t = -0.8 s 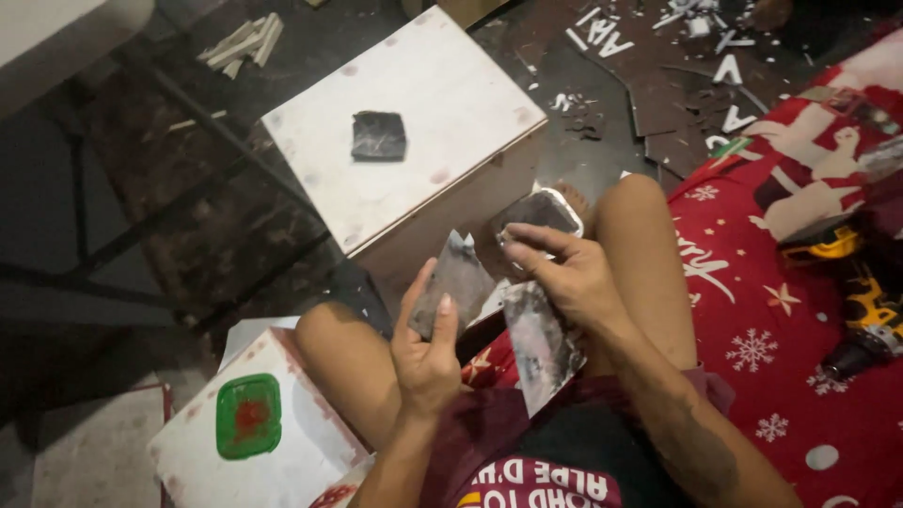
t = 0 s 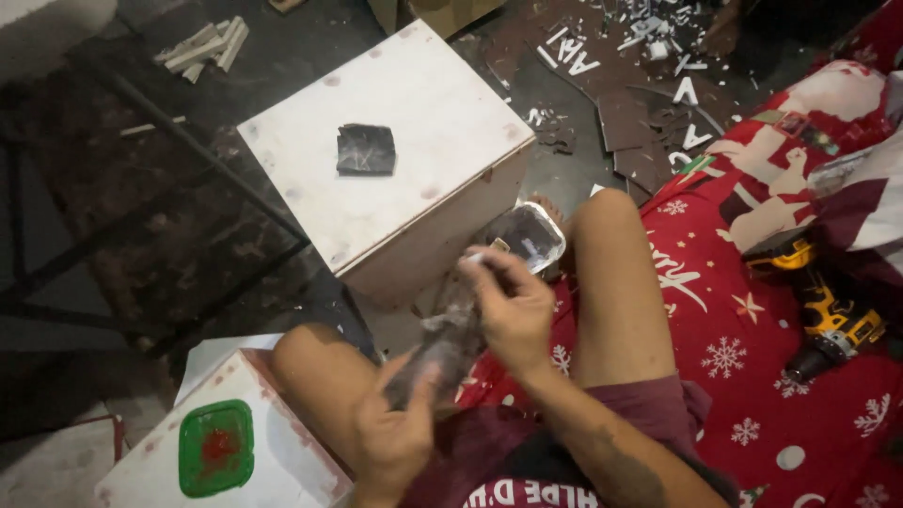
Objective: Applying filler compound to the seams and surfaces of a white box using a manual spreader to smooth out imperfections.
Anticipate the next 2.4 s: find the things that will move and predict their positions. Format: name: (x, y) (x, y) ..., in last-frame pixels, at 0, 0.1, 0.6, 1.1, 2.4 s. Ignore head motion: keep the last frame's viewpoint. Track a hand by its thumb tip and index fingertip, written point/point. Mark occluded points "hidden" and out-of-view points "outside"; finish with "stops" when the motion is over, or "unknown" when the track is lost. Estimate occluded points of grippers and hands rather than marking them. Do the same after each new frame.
worn gray mottled sandpaper: (440, 350) (378, 320) (351, 118) (356, 131) (358, 132)
small white piece: (474, 260) (504, 228) (496, 176) (488, 171) hidden
left hand: (426, 372)/(418, 351) (375, 339)/(367, 328) (338, 120)/(337, 110) (347, 130)/(344, 134) (345, 137)/(349, 127)
right hand: (470, 271)/(473, 250) (499, 244)/(501, 225) (485, 187)/(501, 173) (486, 179)/(490, 174) (486, 164)/(487, 136)

